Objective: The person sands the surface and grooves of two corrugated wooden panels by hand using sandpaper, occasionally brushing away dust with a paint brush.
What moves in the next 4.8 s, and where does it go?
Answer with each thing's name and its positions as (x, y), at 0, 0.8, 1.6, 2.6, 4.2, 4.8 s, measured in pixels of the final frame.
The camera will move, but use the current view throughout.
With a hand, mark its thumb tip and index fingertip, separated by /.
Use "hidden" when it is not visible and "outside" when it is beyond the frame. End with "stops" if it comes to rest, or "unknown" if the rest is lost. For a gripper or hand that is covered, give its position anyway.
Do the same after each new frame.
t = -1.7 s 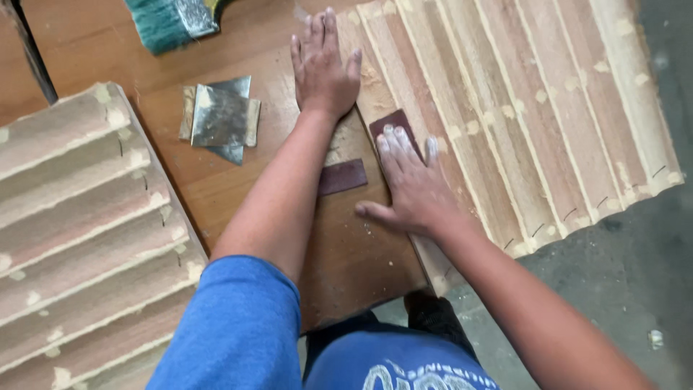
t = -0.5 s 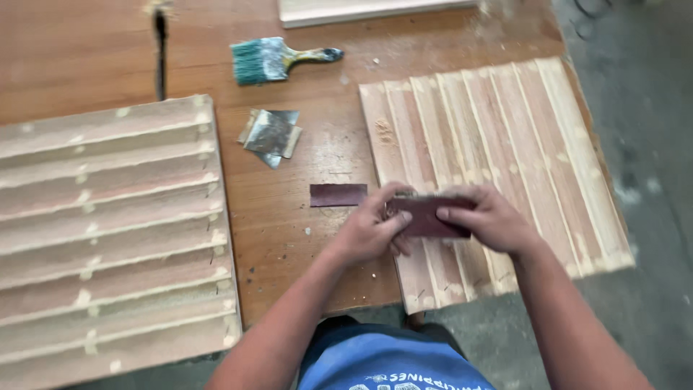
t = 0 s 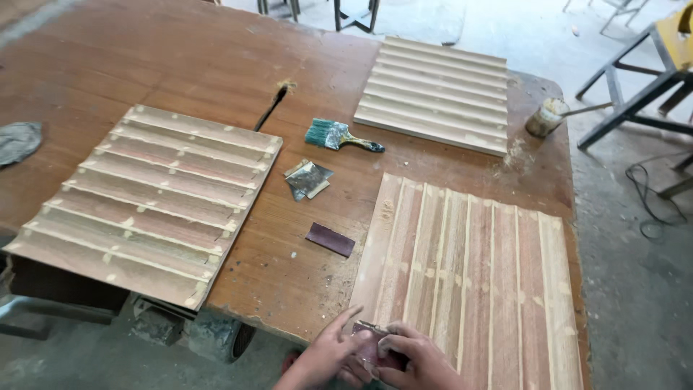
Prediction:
maroon sandpaper piece: (370, 347) outside outside (337, 340) (377, 237) hidden
left hand: (369, 333)/(364, 306) outside outside (356, 351)/(342, 337) (410, 290)/(390, 241) unknown
right hand: (377, 370)/(383, 360) outside outside (435, 257)/(447, 227) (410, 249)/(424, 232) (405, 242)/(412, 217)

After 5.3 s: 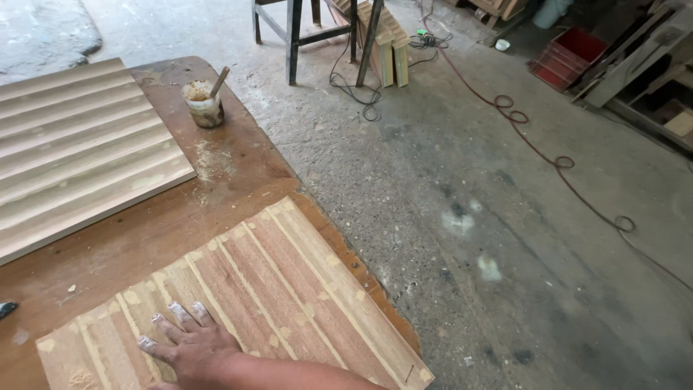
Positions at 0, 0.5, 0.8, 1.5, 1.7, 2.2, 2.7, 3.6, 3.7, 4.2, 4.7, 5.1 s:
corrugated wooden panel: (238, 349) (238, 349) (238, 349) (238, 349) (238, 349) (238, 349) (238, 349) (238, 349) (247, 366) (249, 354) stops
right hand: (148, 386)/(138, 342) outside/(140, 340) (156, 387)/(149, 338) (149, 389)/(142, 338) outside/(148, 339) outside/(146, 338) (155, 388)/(147, 338) outside/(154, 337) outside/(180, 336) outside/(219, 339) outside/(218, 344) outside/(215, 344)

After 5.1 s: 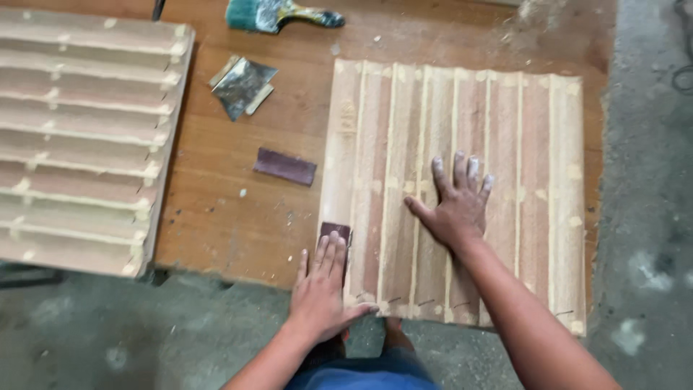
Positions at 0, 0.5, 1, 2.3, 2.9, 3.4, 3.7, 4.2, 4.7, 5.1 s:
maroon sandpaper piece: (334, 242) (336, 228) (339, 193) (333, 240) (335, 166) (340, 143) (337, 231) (334, 188) (335, 142) (340, 117)
left hand: (381, 300)/(342, 229) (386, 285)/(345, 219) (387, 262)/(349, 193) (388, 296)/(343, 232) (393, 228)/(346, 170) (393, 209)/(350, 150) (387, 279)/(345, 216) (388, 245)/(346, 188) (387, 189)/(346, 143) (347, 136)/(341, 104)

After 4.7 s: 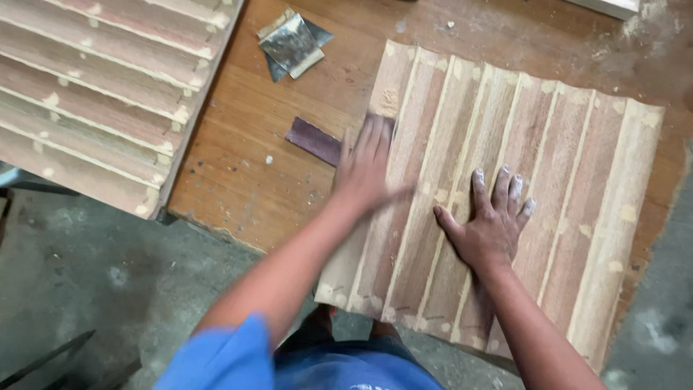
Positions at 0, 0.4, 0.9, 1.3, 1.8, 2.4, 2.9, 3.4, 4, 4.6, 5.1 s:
maroon sandpaper piece: (377, 132) (389, 106) (239, 251) (218, 203) (229, 179) (215, 181) (223, 175) (248, 165) (260, 181) (293, 315) (234, 283)
paint brush with green bristles: outside outside outside outside outside (297, 138) (317, 140) (330, 150) (479, 142) (475, 150) (475, 150)
left hand: (420, 196)/(387, 136) (391, 128)/(393, 92) (232, 247)/(240, 218) (215, 215)/(221, 189) (224, 179)/(228, 168) (206, 183)/(209, 174) (215, 179)/(215, 175) (237, 171)/(237, 170) (252, 176)/(252, 178) (288, 316)/(295, 300) (234, 271)/(257, 242)
right hand: (435, 210)/(476, 173) (437, 206)/(477, 171) (419, 130)/(450, 85) (377, 4)/outside outside (357, 175)/(359, 161) (367, 157)/(363, 153) (352, 183)/(342, 170) (500, 140)/(504, 152) (284, 330)/(289, 340) (227, 298)/(234, 308)

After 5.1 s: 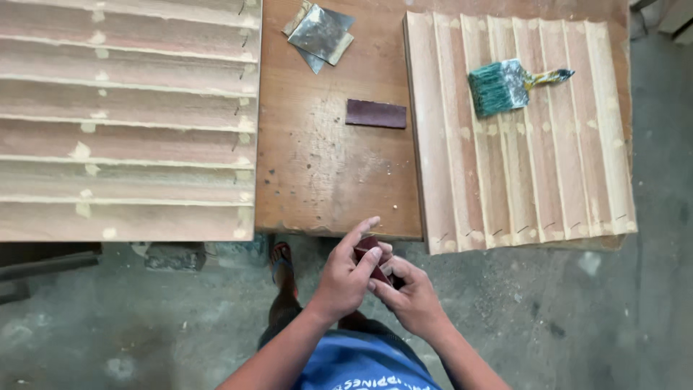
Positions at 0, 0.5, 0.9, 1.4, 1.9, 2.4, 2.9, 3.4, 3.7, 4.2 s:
maroon sandpaper piece: (374, 262) (399, 216) (442, 195) (437, 168) (437, 197) (433, 166) (439, 193) (440, 187) (438, 175) (441, 180)
left hand: (378, 248)/(379, 218) (406, 212)/(408, 177) (415, 72)/(406, 30) (417, 80)/(413, 40) stops
right hand: (369, 280)/(380, 286) (400, 241)/(405, 237) (443, 221)/(445, 190) (414, 193)/(423, 161) (394, 236)/(431, 187) (390, 212)/(429, 161) (399, 245)/(430, 190) (393, 238)/(431, 176) (390, 228)/(429, 160) (392, 238)/(433, 166)

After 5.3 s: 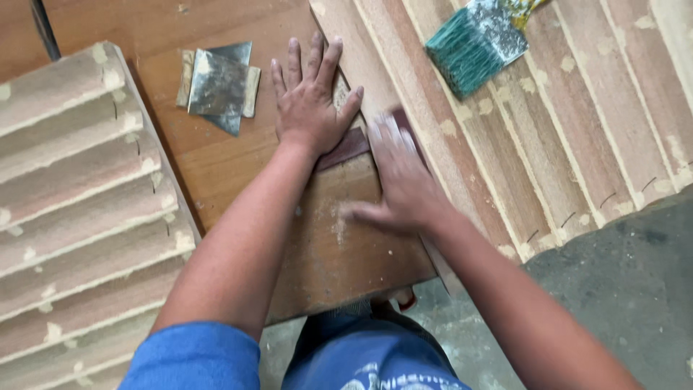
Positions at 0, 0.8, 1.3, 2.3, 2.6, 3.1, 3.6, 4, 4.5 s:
maroon sandpaper piece: (398, 136) (409, 160) (411, 162) (414, 170) (434, 208) (439, 223) (439, 229) (434, 223) (439, 235)
right hand: (345, 223)/(372, 133) (352, 241)/(386, 151) (358, 249)/(388, 153) (374, 246)/(398, 163) (394, 288)/(415, 199) (401, 301)/(417, 211) (402, 303)/(419, 212) (400, 301)/(415, 211) (404, 308)/(417, 217)

